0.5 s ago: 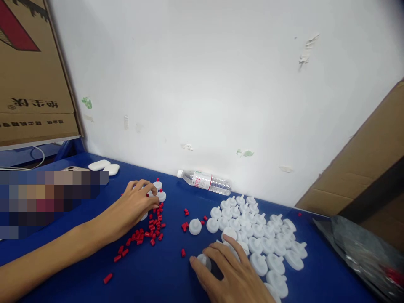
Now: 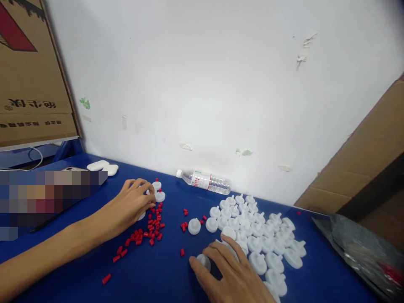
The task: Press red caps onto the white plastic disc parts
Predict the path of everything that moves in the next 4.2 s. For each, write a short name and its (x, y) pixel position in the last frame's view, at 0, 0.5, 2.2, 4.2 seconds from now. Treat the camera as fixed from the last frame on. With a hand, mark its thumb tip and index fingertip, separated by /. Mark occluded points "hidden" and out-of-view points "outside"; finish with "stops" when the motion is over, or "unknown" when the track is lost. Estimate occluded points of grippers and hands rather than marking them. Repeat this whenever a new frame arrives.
white plastic disc: (203, 263) (202, 263) (202, 280) (170, 258)
small red cap: hidden hidden (186, 275) (160, 250)
left hand: (152, 199)/(154, 207) (150, 203)/(154, 209) (183, 275)/(188, 281) (153, 247)/(169, 257)
right hand: (205, 268)/(192, 258) (204, 268)/(192, 259) (197, 277)/(195, 267) (203, 279)/(198, 277)

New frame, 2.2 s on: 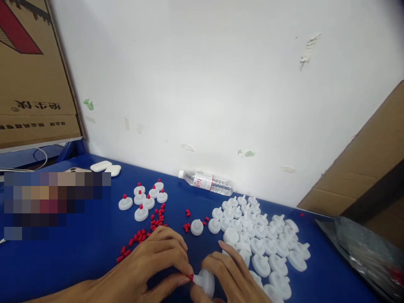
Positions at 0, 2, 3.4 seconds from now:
white plastic disc: (205, 282) (174, 259) hidden
small red cap: (191, 277) (164, 252) hidden
left hand: (187, 277)/(192, 283) (157, 248)/(173, 258) (164, 224)/(163, 231)
right hand: (200, 279)/(198, 269) (207, 281)/(201, 279) (216, 257)/(216, 235)

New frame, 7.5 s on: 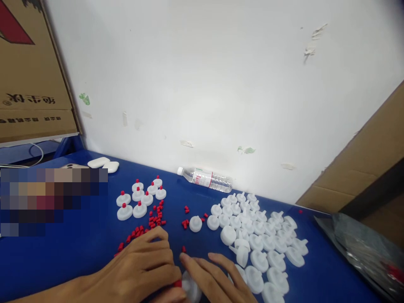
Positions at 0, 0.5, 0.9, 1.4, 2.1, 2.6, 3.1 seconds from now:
white plastic disc: (190, 287) (160, 219) hidden hidden hidden hidden hidden
white plastic disc: (228, 236) (228, 236) (228, 236) (228, 236) (228, 236) (228, 236) (220, 240)
small red cap: (178, 284) (153, 206) (145, 195) (145, 194) (146, 197) hidden hidden
left hand: (181, 272)/(181, 287) (153, 208)/(157, 215) (154, 194)/(144, 205) (151, 193)/(145, 200) (152, 195)/(143, 206) (156, 201)/(156, 206) (155, 208)/(153, 214)

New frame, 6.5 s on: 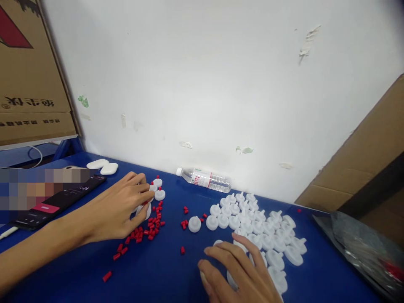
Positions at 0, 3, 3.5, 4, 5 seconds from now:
white plastic disc: (145, 210) (133, 224) (133, 224) (133, 224) hidden
white plastic disc: (218, 246) hidden hidden (190, 267) (150, 202)

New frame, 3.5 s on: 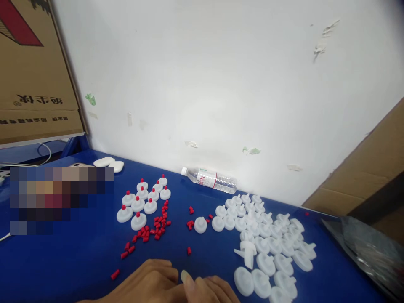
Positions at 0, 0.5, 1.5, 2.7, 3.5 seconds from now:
white plastic disc: hidden (200, 269) (156, 201) hidden hidden
white plastic disc: (200, 225) (200, 225) (200, 225) (207, 240) (214, 262)

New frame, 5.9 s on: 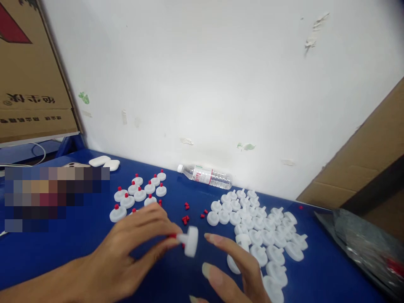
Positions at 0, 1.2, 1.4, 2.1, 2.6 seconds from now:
white plastic disc: (191, 242) (145, 205) (145, 205) hidden hidden
small red cap: (173, 237) (141, 199) (143, 197) hidden hidden
left hand: (172, 234)/(184, 236) (154, 192)/(153, 197) (155, 192)/(153, 198) (159, 200)/(160, 205) (155, 198)/(161, 204)

